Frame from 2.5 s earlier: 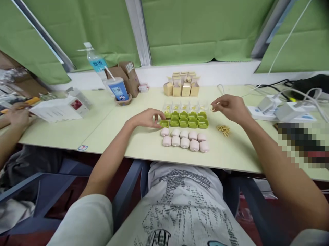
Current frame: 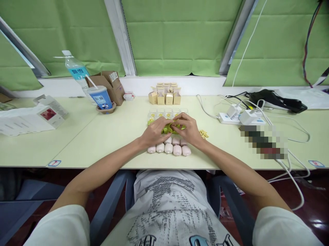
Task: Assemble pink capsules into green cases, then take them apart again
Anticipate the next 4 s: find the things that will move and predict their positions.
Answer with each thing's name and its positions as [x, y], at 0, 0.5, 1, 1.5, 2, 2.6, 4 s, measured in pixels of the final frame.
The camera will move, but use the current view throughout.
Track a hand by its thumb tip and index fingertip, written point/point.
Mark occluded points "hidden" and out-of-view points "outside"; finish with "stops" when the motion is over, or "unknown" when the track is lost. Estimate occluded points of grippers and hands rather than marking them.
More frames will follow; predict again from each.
green plastic case: [168, 128] [172, 123] [175, 125] [174, 127] [175, 123] [157, 119] [152, 124]
left hand: [171, 130]/[174, 123] [170, 128]/[172, 118] [174, 132]/[176, 120] [168, 125]/[169, 126] [166, 120]/[167, 124] [157, 118]/[156, 118] [154, 128]/[152, 119]
right hand: [172, 125]/[171, 127] [171, 126]/[172, 118] [170, 128]/[174, 121] [172, 126]/[172, 121] [172, 125]/[174, 119] [175, 120]/[174, 118] [180, 118]/[180, 117]

